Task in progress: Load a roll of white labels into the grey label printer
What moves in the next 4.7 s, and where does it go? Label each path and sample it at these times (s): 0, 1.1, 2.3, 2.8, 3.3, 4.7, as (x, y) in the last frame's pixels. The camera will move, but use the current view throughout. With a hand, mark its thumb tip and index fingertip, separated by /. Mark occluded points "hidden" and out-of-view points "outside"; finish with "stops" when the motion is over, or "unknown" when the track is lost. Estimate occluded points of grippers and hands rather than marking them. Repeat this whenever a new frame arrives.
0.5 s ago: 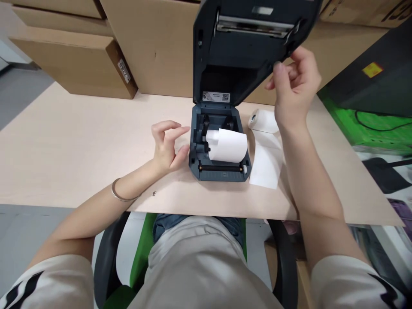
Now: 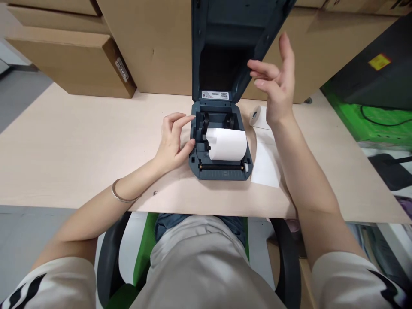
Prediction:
grey label printer lid: (235, 43) (230, 50) stops
small white paper roll: (219, 138) (221, 135) (249, 109) (247, 114) stops
large white label roll: (259, 116) (259, 116) (259, 116) (274, 117) hidden hidden
left hand: (195, 143)/(193, 117) (199, 140)/(204, 138) (196, 139)/(202, 136) (197, 140)/(202, 137) (198, 141)/(201, 138) (198, 140)/(197, 140)
right hand: (256, 80)/(275, 24) (209, 127)/(211, 132) (250, 115)/(250, 114) (266, 126)/(270, 109) unknown

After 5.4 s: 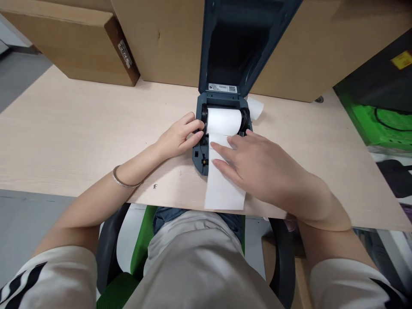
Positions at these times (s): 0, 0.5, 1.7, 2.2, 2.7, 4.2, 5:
grey label printer lid: (241, 41) (241, 41) (247, 19) (250, 85) (238, 120) (230, 130) (231, 130)
left hand: (202, 133)/(202, 134) (200, 133)/(203, 132) (212, 181)/(217, 182) unknown
right hand: (214, 158)/(212, 144) (206, 191)/(207, 154) (291, 51)/(253, 45) (298, 43)/(250, 29) (244, 108)/(230, 90) (204, 131)/(207, 102) (245, 158)/(225, 114)

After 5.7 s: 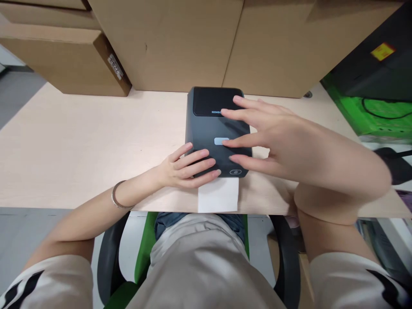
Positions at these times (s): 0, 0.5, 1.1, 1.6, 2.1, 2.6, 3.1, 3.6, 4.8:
grey label printer lid: (219, 133) (219, 133) (219, 132) (225, 110) (239, 42) (231, 37) (225, 33) stops
large white label roll: (214, 124) (214, 124) (214, 124) (214, 124) (214, 124) (214, 124) (214, 124) (212, 124) (276, 102)
left hand: (206, 169)/(215, 178) (204, 178)/(214, 179) (206, 181)/(213, 187) unknown
right hand: (234, 152)/(227, 147) (245, 150)/(231, 137) (222, 169)/(204, 143) (243, 151)/(213, 123) (278, 50)/(266, 18) unknown

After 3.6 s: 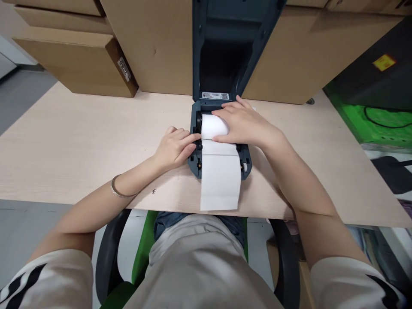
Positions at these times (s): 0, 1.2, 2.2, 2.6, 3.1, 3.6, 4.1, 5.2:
small white paper roll: (253, 111) (253, 111) (252, 116) (250, 113) (278, 83) hidden (203, 132) (215, 132)
large white label roll: (216, 126) (279, 108) (269, 115) stops
right hand: (213, 137)/(210, 116) (273, 119)/(278, 99) (255, 113)/(248, 108) (239, 121)/(240, 119) (270, 91)/(277, 59) (246, 116)/(236, 102) (224, 130)/(223, 137) (230, 152)/(221, 162)

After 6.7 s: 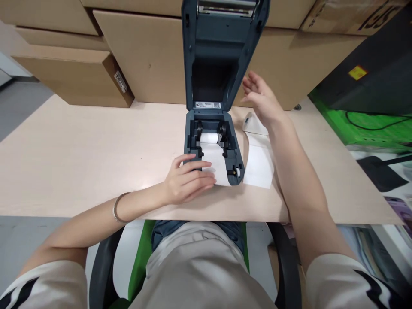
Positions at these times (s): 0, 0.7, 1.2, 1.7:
grey label printer lid: (220, 52) (227, 50) (217, 137) (215, 141)
left hand: (208, 186)/(216, 187) (207, 215)/(199, 224) (211, 221)/(216, 209) (186, 197)/(196, 158)
right hand: (240, 98)/(243, 70) (253, 71)/(229, 69) (216, 111)/(205, 97) (219, 171)/(196, 115)

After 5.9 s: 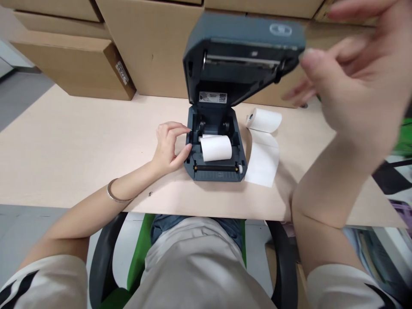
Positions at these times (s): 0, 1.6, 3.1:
grey label printer lid: (238, 56) (227, 43) (227, 43)
small white paper roll: (215, 145) (208, 131) (243, 120)
left hand: (190, 147)/(190, 132) (195, 147)/(198, 140) (195, 146)/(196, 143)
right hand: (294, 74)/(325, 14) (213, 133)/(209, 133) (258, 131)/(259, 117)

